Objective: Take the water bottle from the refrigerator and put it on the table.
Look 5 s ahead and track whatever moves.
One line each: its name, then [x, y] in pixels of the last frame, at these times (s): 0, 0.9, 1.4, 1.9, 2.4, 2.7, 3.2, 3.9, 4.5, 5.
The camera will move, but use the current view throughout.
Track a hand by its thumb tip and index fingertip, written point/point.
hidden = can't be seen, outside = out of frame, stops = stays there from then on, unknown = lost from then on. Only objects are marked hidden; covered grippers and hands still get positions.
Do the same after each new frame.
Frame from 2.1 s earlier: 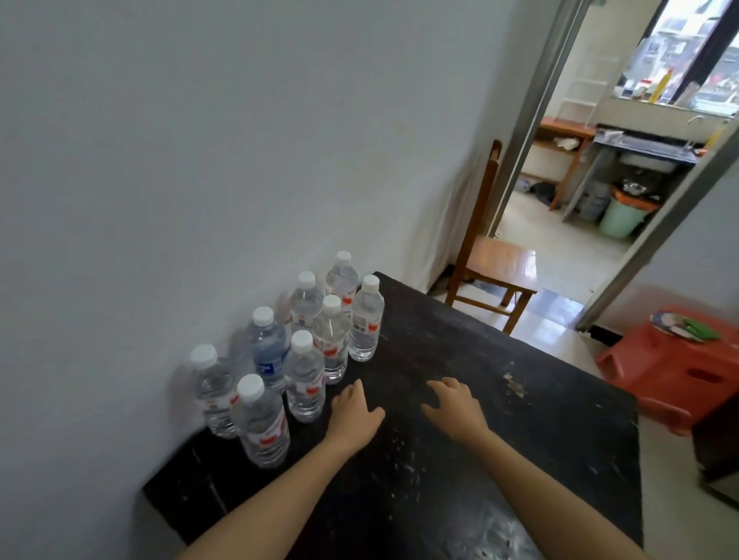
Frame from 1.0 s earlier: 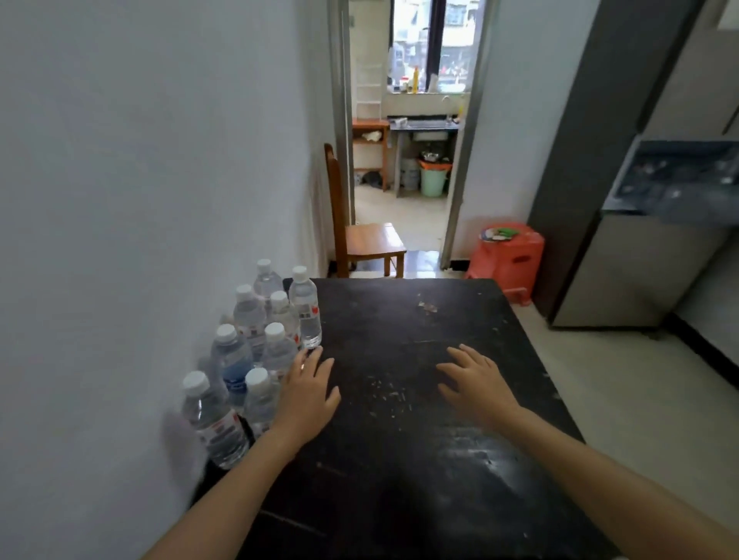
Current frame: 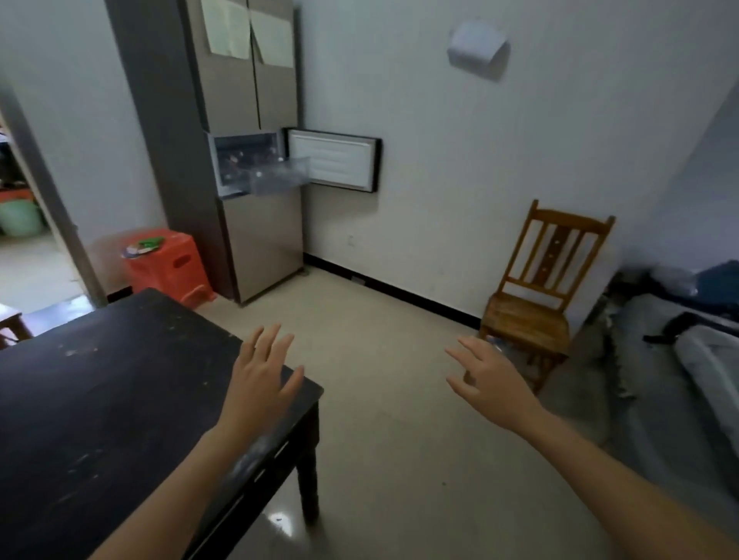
left hand: [301, 365]/[288, 344] [538, 402]/[517, 377] [565, 312]/[538, 302] [591, 281]/[560, 274] [550, 263]/[522, 263] [504, 242]/[481, 244] [460, 222]/[441, 224] [417, 199]/[402, 202] [363, 172]/[348, 175] [329, 166]/[317, 167]
right hand: [440, 371]/[444, 342] [672, 434]/[660, 403] [651, 335]/[641, 313] [653, 286]/[642, 269] [594, 261]/[574, 257] [547, 241]/[536, 240] [491, 220]/[483, 217] [439, 197]/[430, 198] [389, 166]/[376, 166] [349, 165]/[341, 163]

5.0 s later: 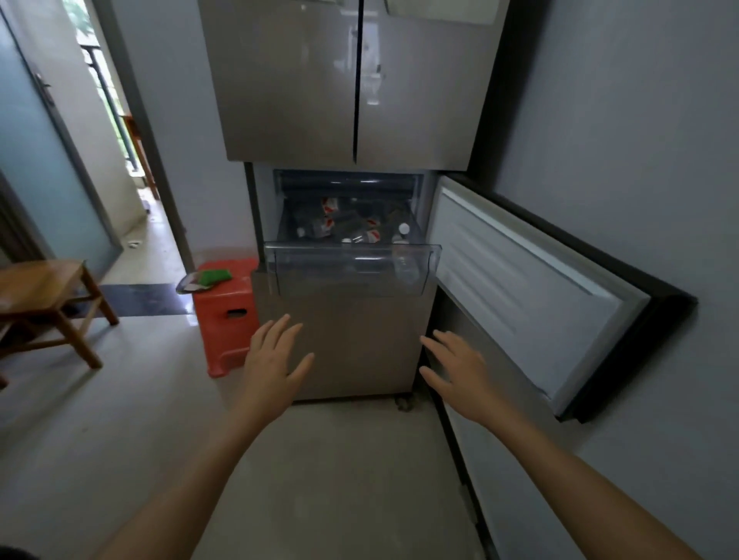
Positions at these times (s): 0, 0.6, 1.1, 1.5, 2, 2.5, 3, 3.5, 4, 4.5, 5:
clear water bottle with red and white label: [400, 225] [400, 225] [400, 225] [400, 225] [400, 225] [398, 222] [394, 219] [386, 218] [385, 235] stops
left hand: [311, 354]/[297, 326] [311, 275]/[296, 267] [314, 246]/[310, 246] [323, 238]/[316, 243] [323, 239]/[312, 247] [326, 238]/[318, 247] [327, 238]/[319, 250] [336, 230]/[328, 237] [349, 251]/[349, 244] [354, 247]/[351, 247] [360, 225]/[353, 218]
right hand: [420, 365]/[420, 331] [377, 278]/[376, 258] [362, 249]/[371, 241] [372, 235]/[377, 230] [391, 233]/[392, 227] [397, 232]/[395, 228] [406, 240]/[397, 226] [393, 208]/[390, 198] [389, 221]/[386, 210] [382, 220]/[381, 210] [383, 218]/[382, 210]

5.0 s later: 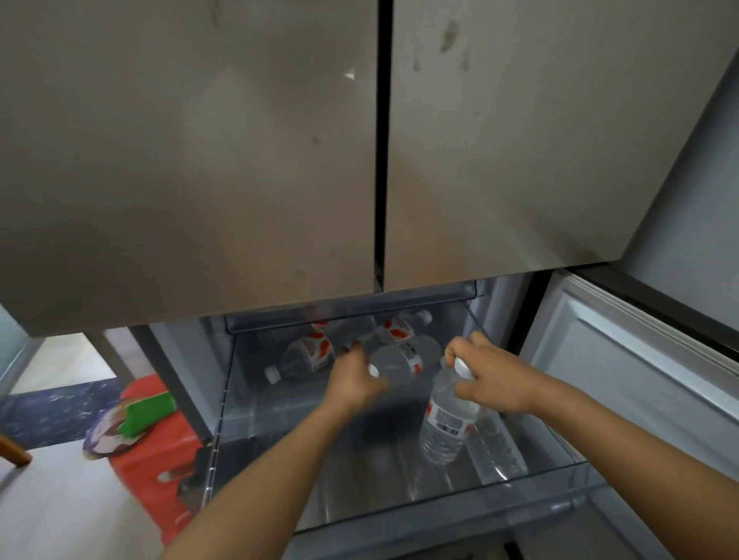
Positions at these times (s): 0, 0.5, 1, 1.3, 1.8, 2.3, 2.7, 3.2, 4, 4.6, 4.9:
clear water bottle with red and white label: [449, 413] [449, 416] [452, 409] [451, 407] [451, 412] [453, 416] [436, 413] [303, 389] outside hidden hidden
clear water bottle with red and white label: [404, 360] [347, 442] [354, 441] [355, 437] [357, 440] [355, 441] [330, 414] outside hidden hidden hidden
left hand: [391, 377]/[371, 356] [352, 404]/[354, 377] [383, 443]/[348, 379] [384, 458]/[327, 372] [379, 448]/[345, 388] [377, 450]/[346, 390] [354, 430]/[295, 368] outside unknown
right hand: [450, 384]/[446, 365] [448, 374]/[445, 359] [439, 421]/[461, 359] [436, 426]/[454, 362] [440, 425]/[456, 368] [439, 429]/[452, 368] [424, 425]/[441, 354] [301, 413]/[293, 277] outside unknown

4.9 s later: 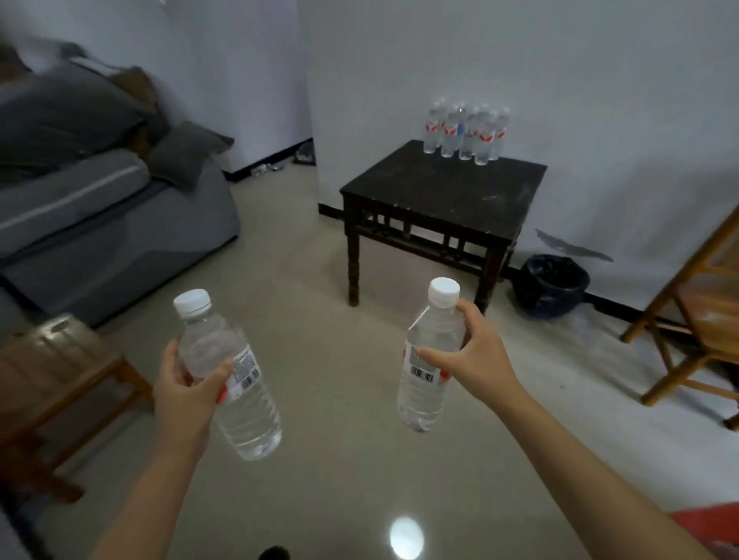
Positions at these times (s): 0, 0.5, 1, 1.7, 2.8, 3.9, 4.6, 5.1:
clear water bottle with red and white label: [430, 357] [298, 337] [218, 277] [206, 199] [262, 141] [328, 117] [394, 130] [426, 134]
clear water bottle with red and white label: [229, 378] [127, 358] [67, 288] [111, 200] [204, 122] [299, 93] [372, 100] [410, 120]
left hand: [228, 357]/[203, 329] [134, 346]/[112, 320] [68, 278]/[63, 256] [111, 189]/[98, 178] [207, 119]/[203, 111] [301, 91]/[305, 88] [374, 99]/[381, 96] [413, 122]/[421, 114]
right hand: [414, 352]/[437, 299] [280, 334]/[294, 288] [201, 275]/[214, 239] [194, 190]/[202, 168] [254, 132]/[269, 121] [323, 110]/[336, 106] [390, 121]/[406, 119] [423, 124]/[441, 122]

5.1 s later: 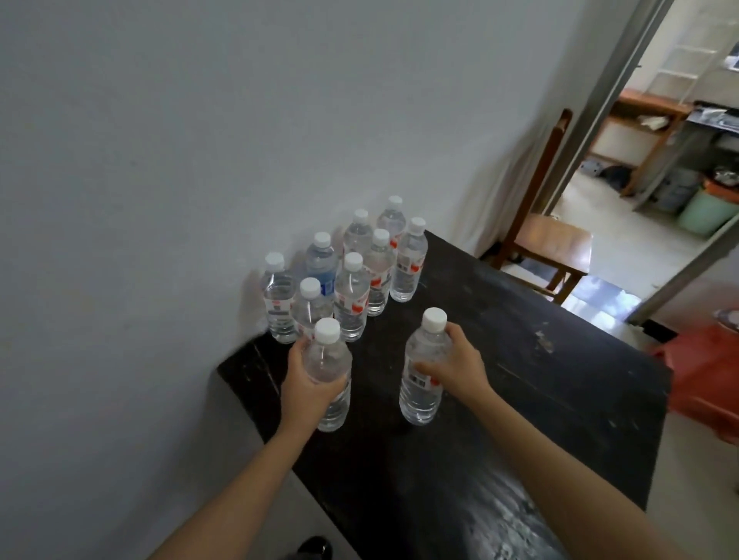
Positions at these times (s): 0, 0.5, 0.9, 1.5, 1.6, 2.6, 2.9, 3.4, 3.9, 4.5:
clear water bottle with red and white label: [425, 368] [397, 332] [389, 325] [387, 325] [388, 325] [388, 326] [388, 326] [388, 326] [388, 326] hidden
clear water bottle with red and white label: [328, 376] [353, 341] [349, 342] [351, 348] [350, 345] [349, 348] [349, 348] [349, 348] [349, 348] hidden
left hand: [350, 377]/[314, 335] [372, 358]/[349, 319] [368, 359]/[340, 319] [370, 362]/[341, 323] [370, 360]/[341, 320] [320, 401]/[304, 375] [307, 400]/[296, 376] [358, 394]/[373, 382] [536, 499]/[571, 474] unknown
right hand: [414, 363]/[435, 323] [386, 329]/[404, 298] [375, 327]/[393, 293] [376, 328]/[391, 292] [377, 328]/[392, 291] [413, 374]/[433, 335] [422, 385]/[436, 348] [454, 430]/[477, 386] outside unknown

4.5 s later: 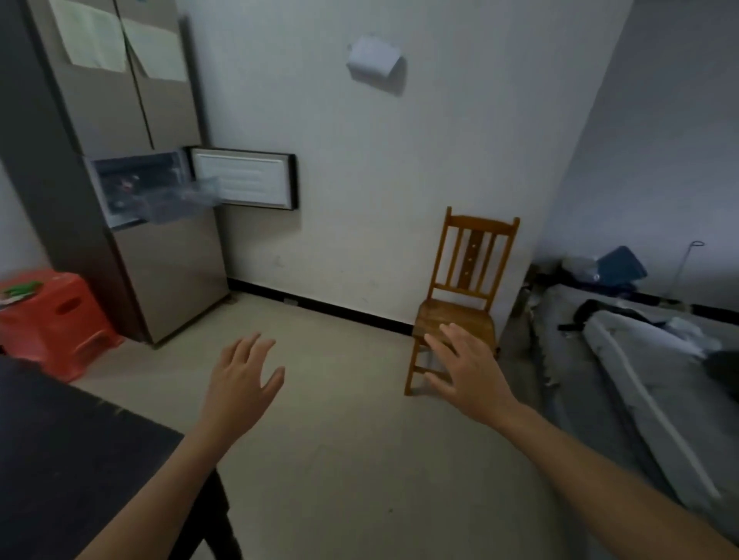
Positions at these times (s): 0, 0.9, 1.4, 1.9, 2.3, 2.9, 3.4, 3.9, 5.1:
left hand: [283, 369]/[267, 351] [438, 295]/[421, 287] [452, 263]/[444, 250] [453, 235]/[430, 237] [398, 232]/[377, 236] [332, 212]/[318, 211] [298, 192]/[284, 195] [236, 185]/[223, 190] [147, 177]/[137, 174]
right hand: [427, 372]/[432, 345] [520, 313]/[516, 302] [521, 277]/[515, 261] [479, 248]/[471, 233] [427, 232]/[417, 222] [367, 210]/[362, 204] [325, 209]/[320, 204] [268, 200]/[260, 194] [166, 176]/[162, 169]

